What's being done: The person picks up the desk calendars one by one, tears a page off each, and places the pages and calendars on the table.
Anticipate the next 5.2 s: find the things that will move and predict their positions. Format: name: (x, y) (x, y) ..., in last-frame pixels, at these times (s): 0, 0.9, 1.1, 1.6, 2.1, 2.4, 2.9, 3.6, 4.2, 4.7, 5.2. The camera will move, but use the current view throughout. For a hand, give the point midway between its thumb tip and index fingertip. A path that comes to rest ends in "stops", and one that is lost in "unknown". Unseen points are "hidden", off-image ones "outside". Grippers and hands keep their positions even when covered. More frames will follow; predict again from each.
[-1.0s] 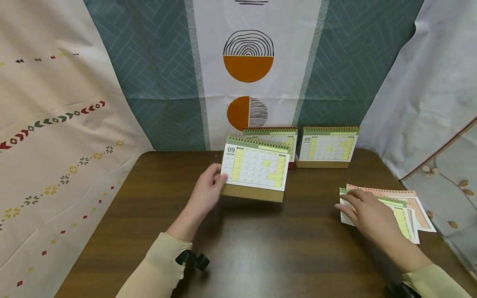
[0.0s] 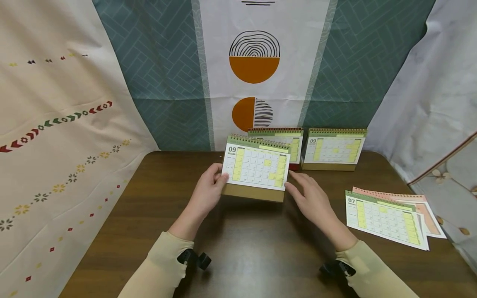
green desk calendar with tan base: (256, 169) (244, 167) (240, 167) (231, 171) (220, 173) (215, 171) (212, 167) (213, 162) (212, 156) (212, 154) hidden
left hand: (227, 173) (215, 170) (211, 170) (202, 178) (191, 180) (185, 180) (185, 177) (187, 172) (186, 166) (187, 163) unknown
right hand: (286, 178) (268, 179) (264, 180) (257, 180) (246, 179) (242, 178) (240, 177) (240, 171) (238, 165) (238, 162) unknown

